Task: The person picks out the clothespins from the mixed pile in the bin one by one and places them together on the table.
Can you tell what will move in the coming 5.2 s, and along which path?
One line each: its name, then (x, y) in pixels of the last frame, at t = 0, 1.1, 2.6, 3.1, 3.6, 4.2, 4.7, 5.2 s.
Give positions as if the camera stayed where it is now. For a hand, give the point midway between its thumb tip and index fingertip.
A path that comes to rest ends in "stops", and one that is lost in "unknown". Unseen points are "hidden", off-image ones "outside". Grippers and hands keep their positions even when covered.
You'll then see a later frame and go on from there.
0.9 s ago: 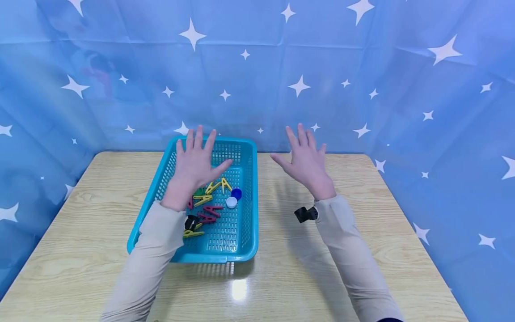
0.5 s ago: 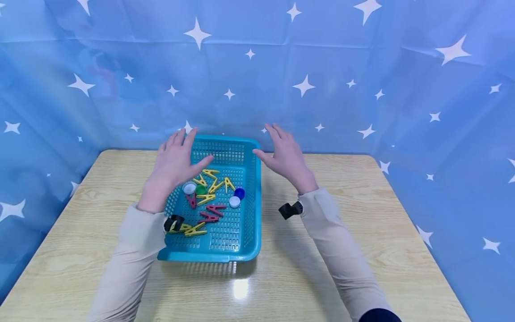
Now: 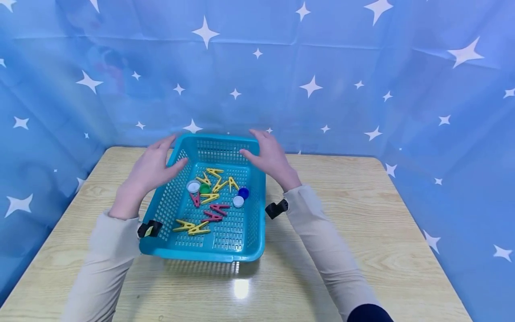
yellow clothespin: (214, 173) (214, 173) (212, 171) (212, 171) (212, 166) (215, 143) (232, 139) (258, 138)
left hand: (186, 148) (159, 167) (173, 171) stops
right hand: (250, 140) (219, 152) (220, 170) (221, 173) (225, 169) (222, 148) (237, 142) (263, 141)

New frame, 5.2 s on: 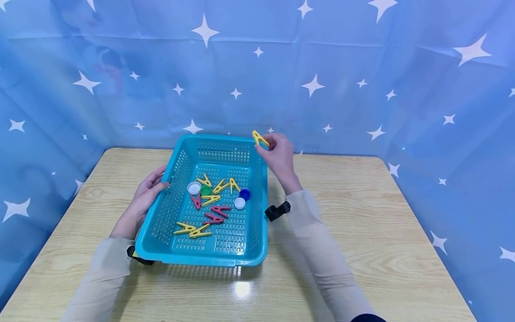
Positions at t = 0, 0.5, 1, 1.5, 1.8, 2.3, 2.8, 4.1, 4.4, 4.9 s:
yellow clothespin: (259, 139) (282, 152) (289, 169) (291, 179) (291, 182) stops
right hand: (265, 142) (287, 154) (294, 170) (296, 180) (296, 184) (295, 189) (294, 190) (291, 165) (283, 157) (259, 146)

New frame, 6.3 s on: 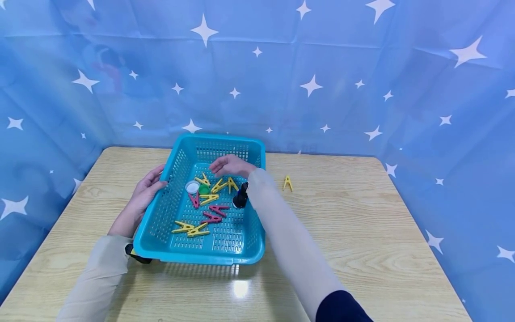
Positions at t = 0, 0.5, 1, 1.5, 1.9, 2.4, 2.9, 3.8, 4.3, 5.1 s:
yellow clothespin: (218, 186) (218, 186) (218, 189) (217, 188) (216, 186) (214, 176) (212, 162) (227, 148) (248, 144) (290, 146)
right hand: (219, 173) (221, 177) (222, 184) (225, 187) (226, 186) (223, 177) (219, 163) (232, 150) (254, 146) (296, 147)

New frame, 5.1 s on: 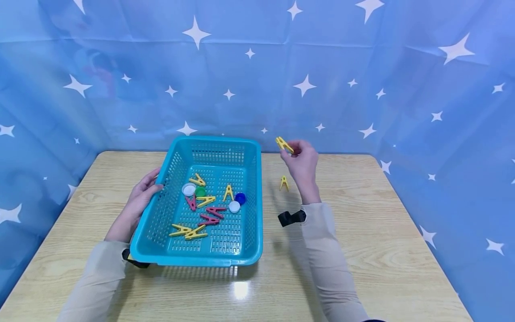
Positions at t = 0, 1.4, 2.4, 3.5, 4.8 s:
yellow clothespin: (285, 146) (305, 178) (299, 182) (297, 181) hidden
right hand: (291, 147) (311, 180) (305, 186) (306, 180) (274, 149)

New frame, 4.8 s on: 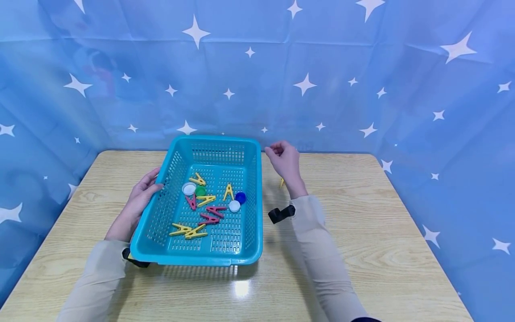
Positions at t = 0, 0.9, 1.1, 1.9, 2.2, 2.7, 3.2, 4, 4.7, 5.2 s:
yellow clothespin: (229, 191) (229, 191) (229, 191) (229, 191) (229, 191) (224, 195) (212, 187) (213, 187) (211, 175) (217, 169)
right hand: (274, 148) (233, 152) (230, 157) (228, 177) (227, 182) (227, 187) (216, 188) (222, 189) (218, 179) (222, 172)

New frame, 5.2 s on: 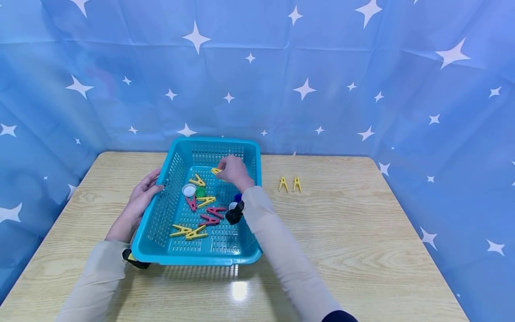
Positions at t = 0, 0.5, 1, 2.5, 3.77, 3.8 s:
yellow clothespin: (217, 171) (229, 162) (241, 160) (308, 172) (310, 182) (310, 182)
right hand: (222, 173) (233, 165) (244, 163) (312, 174) (317, 187) (317, 187)

